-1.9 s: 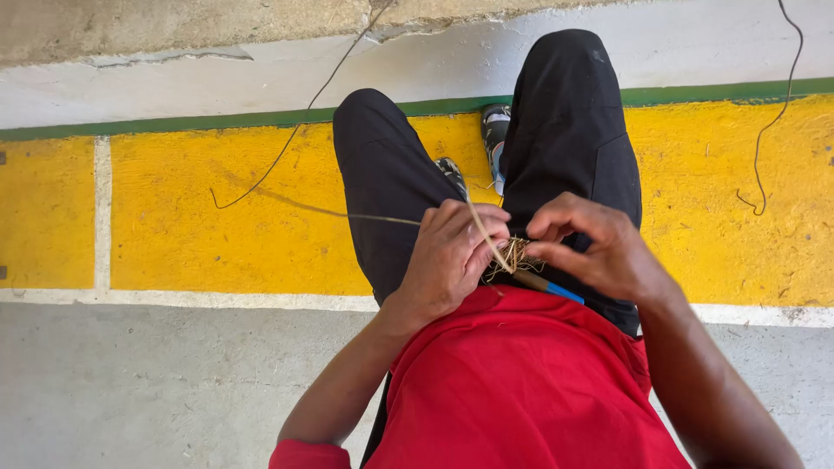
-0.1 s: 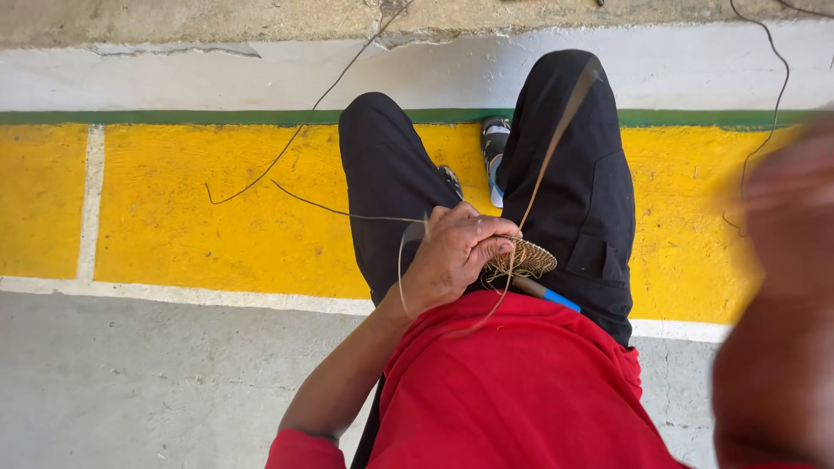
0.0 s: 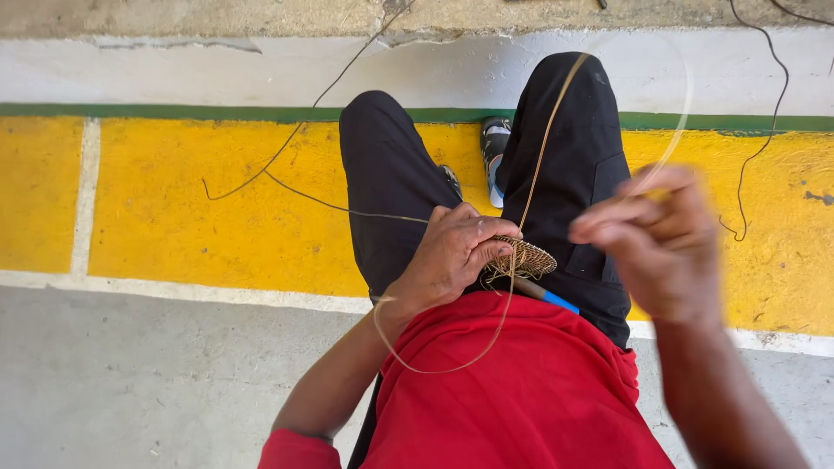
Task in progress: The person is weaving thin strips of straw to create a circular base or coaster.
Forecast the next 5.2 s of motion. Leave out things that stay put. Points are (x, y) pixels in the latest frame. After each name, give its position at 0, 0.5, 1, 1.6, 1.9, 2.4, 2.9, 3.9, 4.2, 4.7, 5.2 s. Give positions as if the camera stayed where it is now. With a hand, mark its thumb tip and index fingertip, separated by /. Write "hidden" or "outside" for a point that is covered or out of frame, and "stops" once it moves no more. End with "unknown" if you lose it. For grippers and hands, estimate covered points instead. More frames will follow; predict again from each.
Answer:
long pale straw strip: (553, 117) (610, 181) (592, 264) (658, 261) (639, 432) (570, 401) (563, 160) (626, 195) (611, 170) (578, 64) (554, 170)
right hand: (628, 227)/(653, 205) (527, 260)/(532, 253) (528, 250)/(529, 239) (573, 183)/(581, 149) (527, 237)/(528, 225) (538, 234)/(529, 216) (661, 50)/(639, 63) (536, 265)/(536, 251) (540, 245)/(538, 228) (591, 135)/(574, 149) (528, 150)/(536, 164)

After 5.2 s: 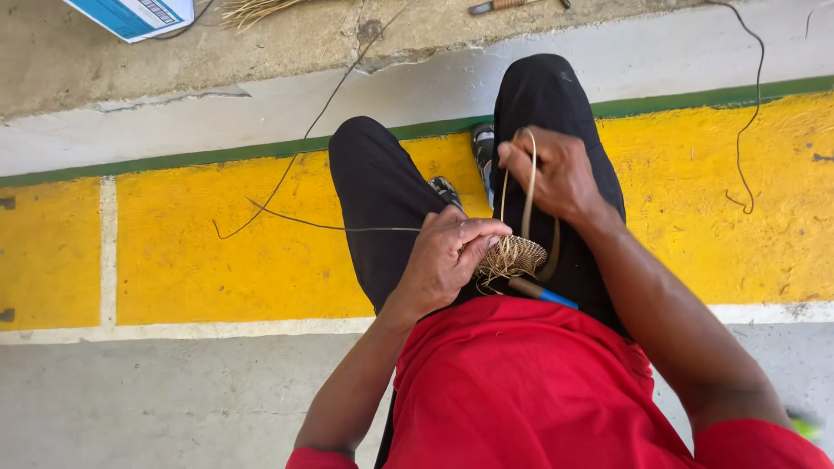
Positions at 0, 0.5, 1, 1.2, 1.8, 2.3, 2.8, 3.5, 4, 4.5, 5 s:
long pale straw strip: (530, 169) (529, 145) (540, 211) (522, 254) (484, 156) (479, 156) (551, 114) (568, 257) (495, 96) (488, 67) (519, 76)
left hand: (494, 246)/(506, 234) (486, 237)/(499, 227) (480, 229)/(493, 217) (486, 237)/(500, 227) (490, 236)/(501, 226) (499, 234)/(511, 226) (492, 228)/(490, 222) (487, 211)/(491, 226) (490, 238)/(494, 223) (505, 241)/(507, 226) (509, 247)/(507, 226)
right hand: (501, 154)/(512, 166) (499, 127)/(514, 130) (528, 279)/(525, 267) (504, 194)/(501, 190) (496, 159)/(526, 177) (497, 162)/(523, 181) (688, 111)/(636, 124) (629, 274)/(603, 275) (553, 247)/(554, 242) (553, 237)/(552, 224) (539, 235)/(545, 217)

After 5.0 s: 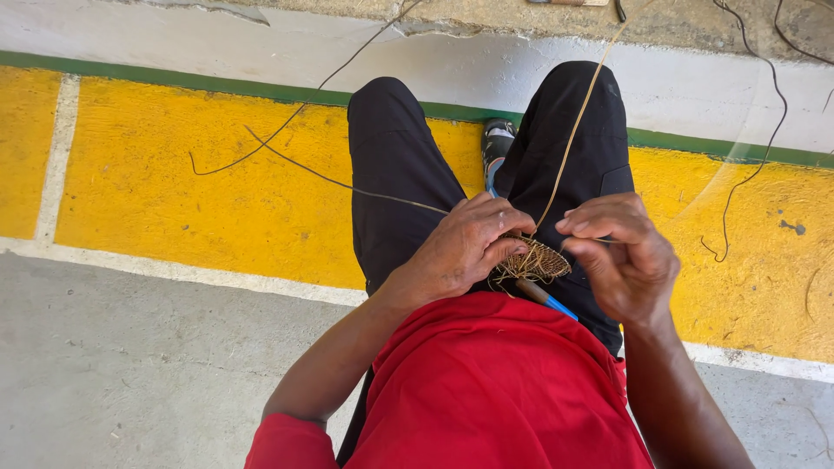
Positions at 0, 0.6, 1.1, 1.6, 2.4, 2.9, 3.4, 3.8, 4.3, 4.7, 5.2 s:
long pale straw strip: (597, 76) (672, 63) (575, 403) (568, 240) (618, 166) (588, 107) (637, 257) (671, 280) (595, 191) (555, 143) (656, 285)
left hand: (527, 250)/(530, 229) (508, 245)/(527, 224) (505, 272)/(538, 253) (512, 261)/(522, 244) (522, 248)/(543, 241) (523, 247)/(545, 241) (529, 248)/(544, 243) (528, 248)/(538, 236) (523, 224)/(525, 223) (530, 232)/(530, 221) (525, 216)/(523, 214)
right hand: (570, 245)/(582, 228) (528, 253)/(534, 243) (537, 246)/(527, 235) (629, 114)/(634, 113) (561, 236)/(557, 239) (641, 102)/(627, 120) (629, 111)/(595, 126) (679, 73)/(637, 92) unknown

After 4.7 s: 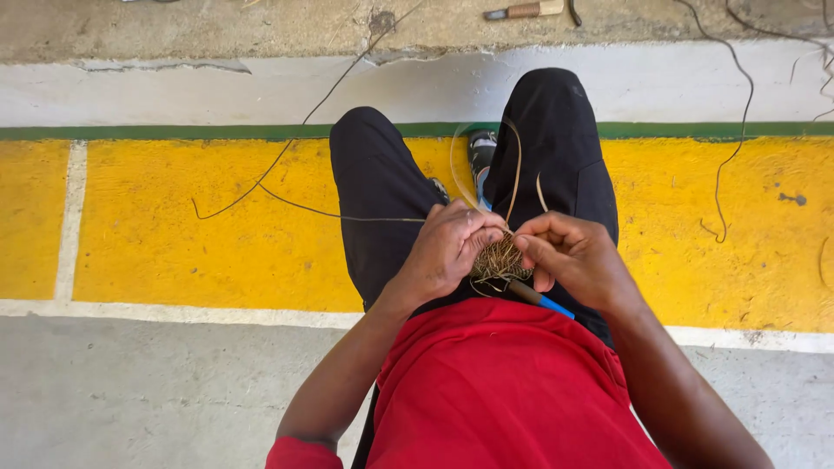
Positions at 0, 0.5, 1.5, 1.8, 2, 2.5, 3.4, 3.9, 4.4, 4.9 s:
round woven straw coaster: (499, 257) (505, 254) (503, 259) (497, 264) (497, 268) (515, 273) (509, 268) stops
long pale straw strip: (517, 150) (614, 272) (484, 350) (487, 370) (478, 367) (508, 400) (525, 368) (515, 199) (588, 245) (589, 245)
left hand: (504, 236)/(504, 226) (498, 222)/(498, 220) (495, 237)/(505, 226) (491, 243)/(510, 228) (491, 256)/(512, 239) (505, 275)/(498, 255) (505, 257)/(512, 245) (502, 260)/(521, 248) (505, 253)/(525, 243) (507, 252)/(522, 244)
right hand: (528, 237)/(521, 235) (735, 306)/(703, 312) (522, 246)/(529, 236) (511, 252)/(516, 243) (521, 255)/(524, 244) (507, 268)/(503, 266) (528, 252)/(540, 263) (514, 164)/(528, 173) (528, 191)/(517, 194) (526, 225)/(515, 221)

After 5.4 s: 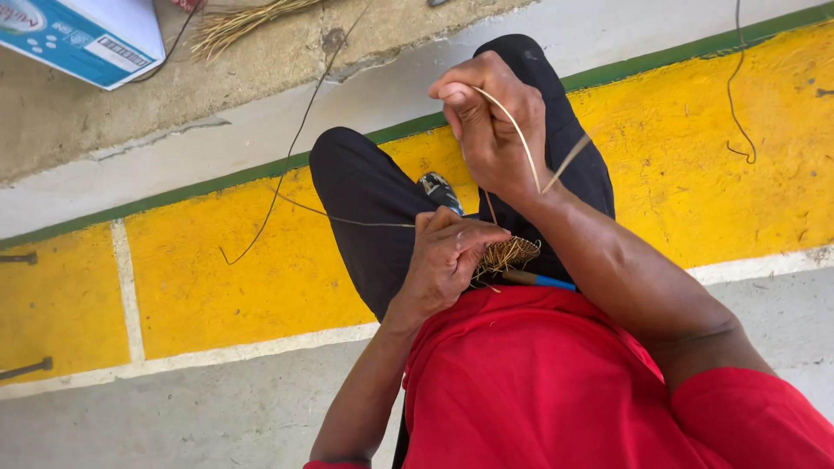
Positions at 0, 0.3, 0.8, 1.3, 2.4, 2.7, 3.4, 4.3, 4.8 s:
round woven straw coaster: (504, 254) (496, 248) (482, 249) (489, 245) (489, 254) (493, 256) (500, 256) (496, 255) (505, 256)
long pale straw strip: (519, 133) (550, 160) (640, 280) (626, 254) (633, 368) (592, 394) (496, 190) (485, 213) (477, 188)
left hand: (489, 238)/(503, 229) (485, 224)/(487, 220) (480, 236)/(491, 211) (473, 215)/(489, 203) (478, 230)/(487, 214) (479, 243)/(489, 230) stops
right hand: (456, 80)/(445, 85) (745, 7)/(692, 46) (518, 228)/(506, 221) (646, 251)/(617, 249) (507, 232)/(499, 219) (494, 217)/(487, 212) (502, 125)/(494, 134) (484, 182)/(469, 173) (461, 121)/(486, 141)

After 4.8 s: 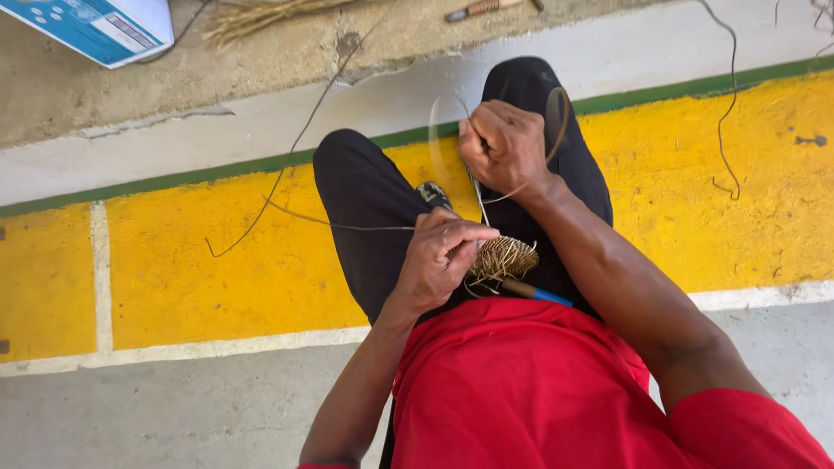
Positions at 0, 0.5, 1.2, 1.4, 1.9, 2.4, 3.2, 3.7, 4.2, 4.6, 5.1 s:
round woven straw coaster: (502, 258) (493, 246) (482, 251) (487, 254) (492, 245) (495, 246) (493, 252) (501, 256) (499, 256) stops
long pale straw strip: (477, 189) (507, 170) (469, 148) (452, 160) (561, 258) (441, 93) (507, 171) (535, 367) (554, 212) (495, 192) (492, 152)
left hand: (480, 242)/(493, 232) (478, 222)/(482, 214) (486, 247)/(490, 224) (470, 218)/(486, 220) (465, 217)/(484, 214) (480, 227)/(488, 211) (480, 231)/(490, 213) (484, 240)/(496, 226) (483, 238)/(495, 223) (479, 239)/(491, 228) (481, 247)/(491, 237)
right hand: (465, 120)/(488, 142) (647, 191)/(606, 186) (509, 238)/(505, 242) (519, 249)/(513, 252) (545, 242)/(543, 241) (518, 220)/(519, 211) (504, 240)/(500, 228) (507, 200)/(502, 195) (504, 201)/(495, 192) (512, 125)/(500, 107) (510, 101)/(499, 95)

